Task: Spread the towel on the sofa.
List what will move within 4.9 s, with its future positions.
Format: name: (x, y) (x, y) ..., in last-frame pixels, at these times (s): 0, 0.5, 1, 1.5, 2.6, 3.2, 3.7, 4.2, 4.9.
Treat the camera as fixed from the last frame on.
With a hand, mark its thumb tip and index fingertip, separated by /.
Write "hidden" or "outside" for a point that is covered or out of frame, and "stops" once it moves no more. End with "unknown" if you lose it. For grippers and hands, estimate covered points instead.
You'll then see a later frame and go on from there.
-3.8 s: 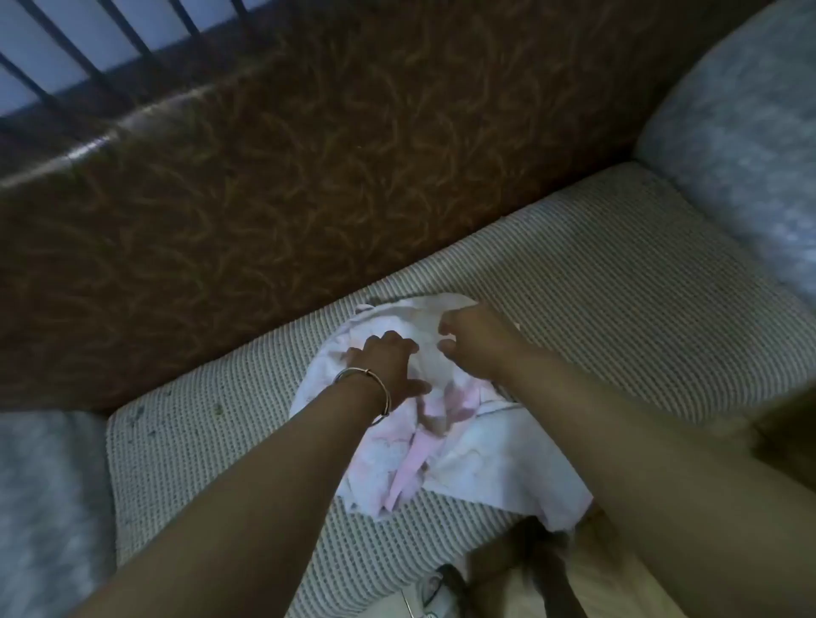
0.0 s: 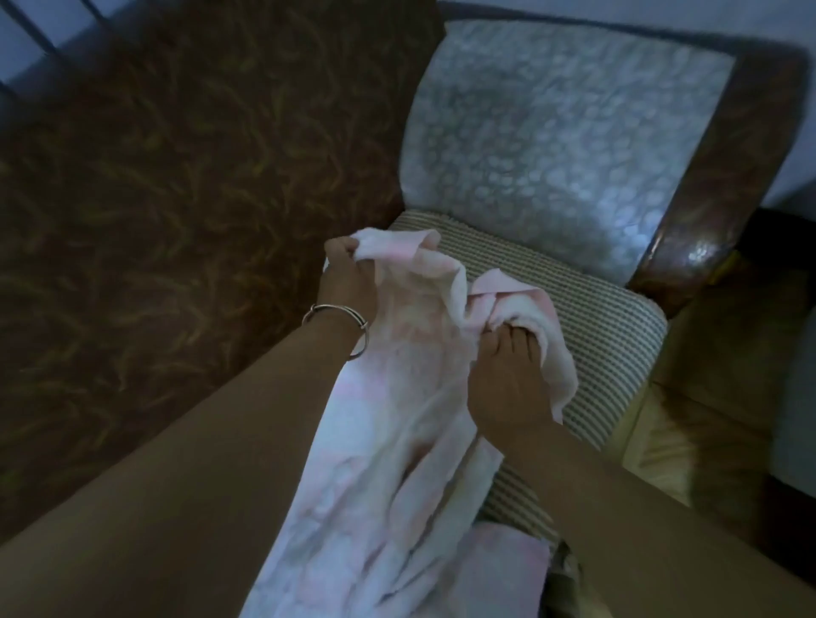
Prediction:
pink and white patterned towel: (402, 433) (471, 304) (482, 321) (424, 384) (373, 569) (353, 582) outside outside (335, 612)
left hand: (361, 255)/(348, 246) (459, 182)/(456, 131) (454, 254)/(462, 213) (386, 346)/(401, 309) (198, 592)/(194, 573) outside outside outside outside
right hand: (478, 396)/(494, 367) (530, 286)/(558, 250) (523, 281)/(524, 282) (427, 346)/(421, 329) outside/(212, 579) outside/(207, 614) outside (191, 572)/(199, 556) outside

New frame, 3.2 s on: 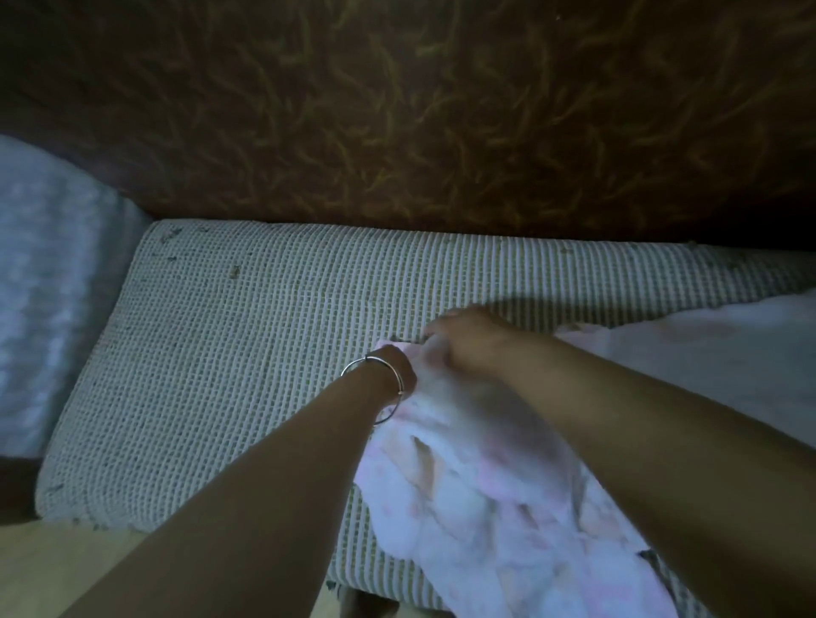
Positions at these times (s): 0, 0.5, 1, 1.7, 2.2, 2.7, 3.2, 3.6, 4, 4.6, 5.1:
pink and white patterned towel: (535, 465) (501, 460) (504, 443) (505, 460) (496, 471) (486, 482) (476, 447) (438, 417) (420, 429) (341, 403) (319, 379)
left hand: (405, 361)/(399, 359) (407, 372)/(409, 376) (429, 370)/(416, 377) (408, 412)/(405, 419) unknown
right hand: (436, 347)/(431, 336) (414, 320)/(411, 313) (470, 308)/(471, 301) (419, 370)/(432, 360) unknown

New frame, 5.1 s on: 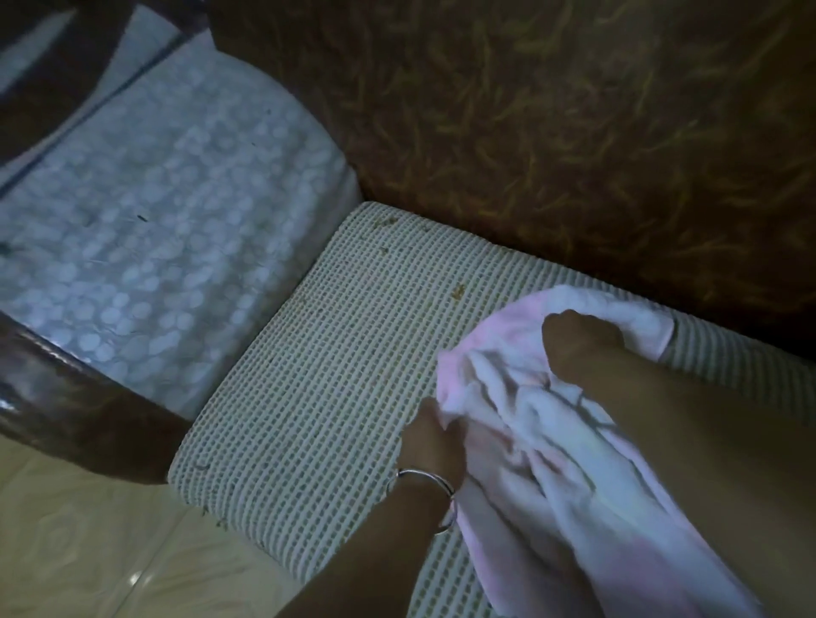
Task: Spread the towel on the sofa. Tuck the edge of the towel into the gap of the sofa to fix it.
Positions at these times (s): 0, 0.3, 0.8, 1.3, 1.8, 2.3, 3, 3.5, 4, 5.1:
pink and white patterned towel: (580, 484) (533, 455) (511, 410) (449, 395) (431, 404) (423, 398) (397, 380) (409, 375) (511, 416) outside
left hand: (457, 415)/(449, 417) (376, 314)/(367, 321) (401, 389)/(359, 362) (280, 354)/(291, 347) (349, 373)/(379, 341) (337, 378)/(338, 379) (319, 356)/(331, 324) (274, 313)/(286, 291) (468, 360)/(492, 322) outside
right hand: (556, 337)/(551, 322) (463, 278)/(459, 284) (437, 303)/(436, 263) (390, 253)/(391, 266) (399, 290)/(395, 276) (362, 254)/(371, 240) (354, 213)/(356, 213) (331, 278)/(328, 261) (471, 277)/(461, 273) outside

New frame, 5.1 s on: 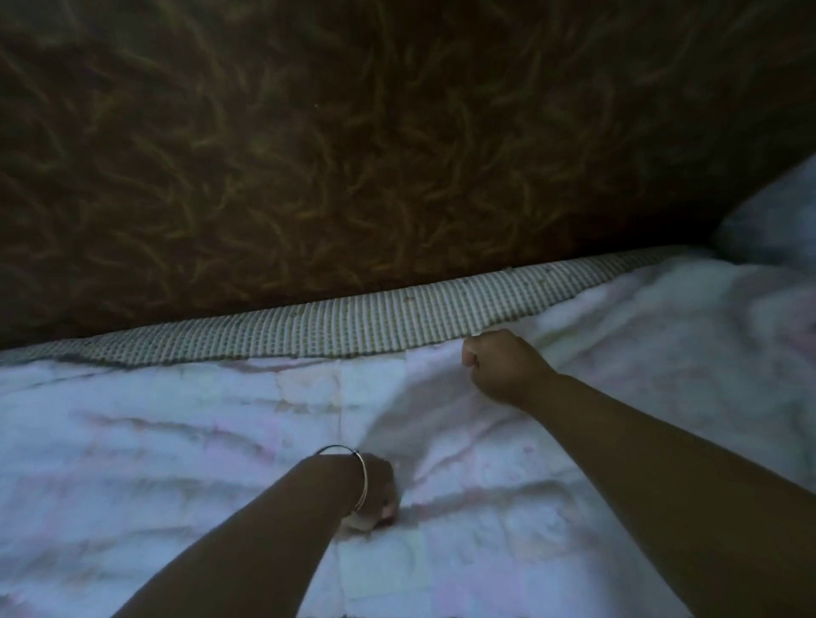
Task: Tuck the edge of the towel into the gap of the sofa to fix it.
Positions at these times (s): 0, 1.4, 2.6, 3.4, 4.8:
pink and white patterned towel: (446, 484) (627, 425) (630, 403) (620, 371) (599, 375)
left hand: (372, 502)/(381, 504) (594, 296)/(584, 299) (618, 268)/(609, 272) (573, 263)/(573, 238) unknown
right hand: (479, 356)/(467, 354) (730, 272)/(718, 247) (709, 284)/(696, 277) (709, 225)/(700, 233) (669, 249)/(665, 257)

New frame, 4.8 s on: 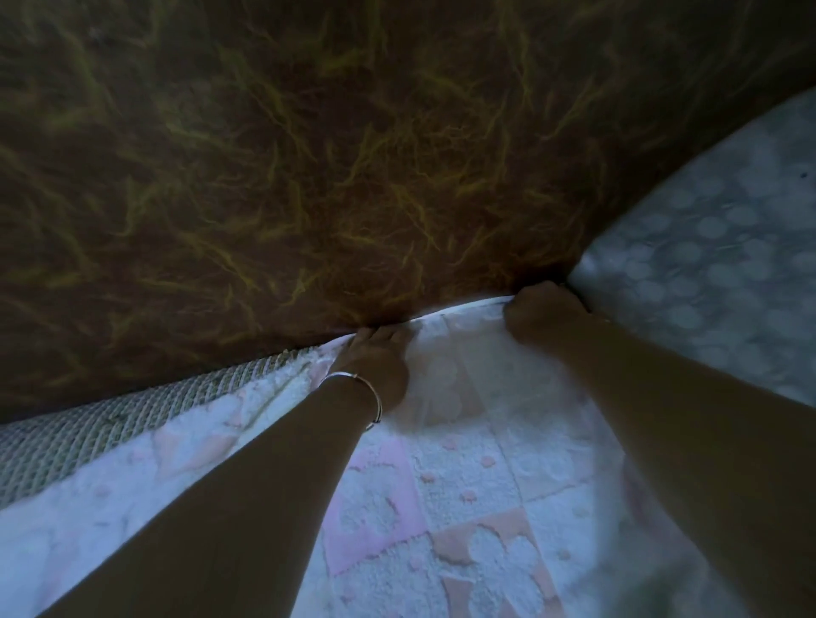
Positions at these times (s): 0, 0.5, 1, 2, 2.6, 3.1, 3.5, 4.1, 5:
pink and white patterned towel: (427, 497) (433, 500) (314, 530) outside (63, 581) (102, 565) (59, 604) outside outside
right hand: (519, 302)/(525, 308) (509, 306)/(519, 296) (428, 323)/(435, 316) (153, 373)/(174, 369) (188, 412)/(202, 426) (171, 423)/(189, 441) (154, 398)/(190, 374) outside outside

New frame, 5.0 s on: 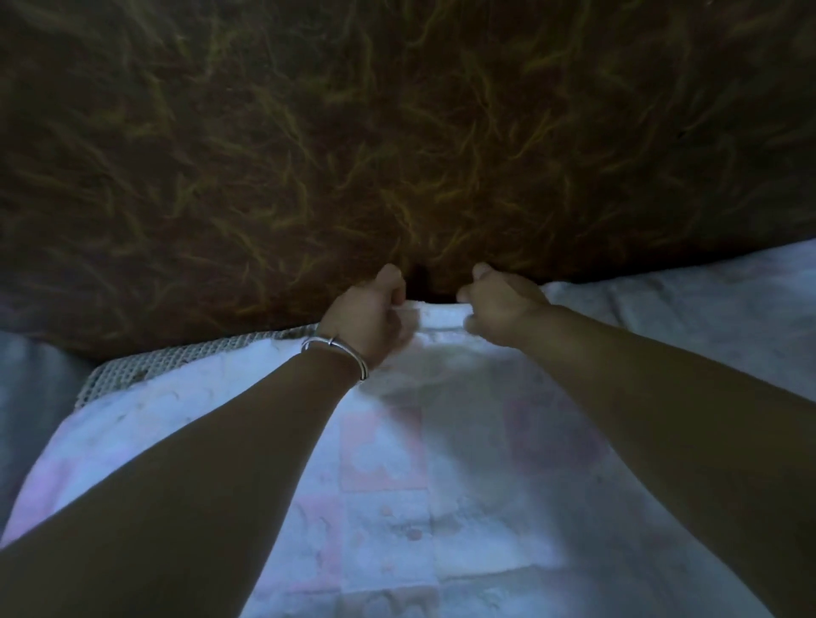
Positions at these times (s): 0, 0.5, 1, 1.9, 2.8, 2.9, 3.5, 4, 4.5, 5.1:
pink and white patterned towel: (485, 459) (461, 447) (448, 445) (306, 504) (233, 507) (213, 519) (228, 512) (242, 507) (267, 484) (265, 489)
left hand: (395, 309)/(398, 295) (338, 301)/(345, 298) (353, 336)/(361, 310) (184, 418)/(202, 374) (85, 377)/(74, 363) (75, 375)/(46, 364) (63, 371)/(84, 338) (67, 383)/(84, 368) (139, 388)/(154, 357) (149, 379)/(159, 355)
right hand: (470, 304)/(461, 292) (433, 308)/(435, 307) (414, 322)/(422, 321) (302, 329)/(306, 328) (219, 348)/(226, 313) (206, 354)/(206, 315) (184, 379)/(201, 372) (199, 380)/(219, 334) (206, 375)/(229, 344) (204, 367)/(227, 342)

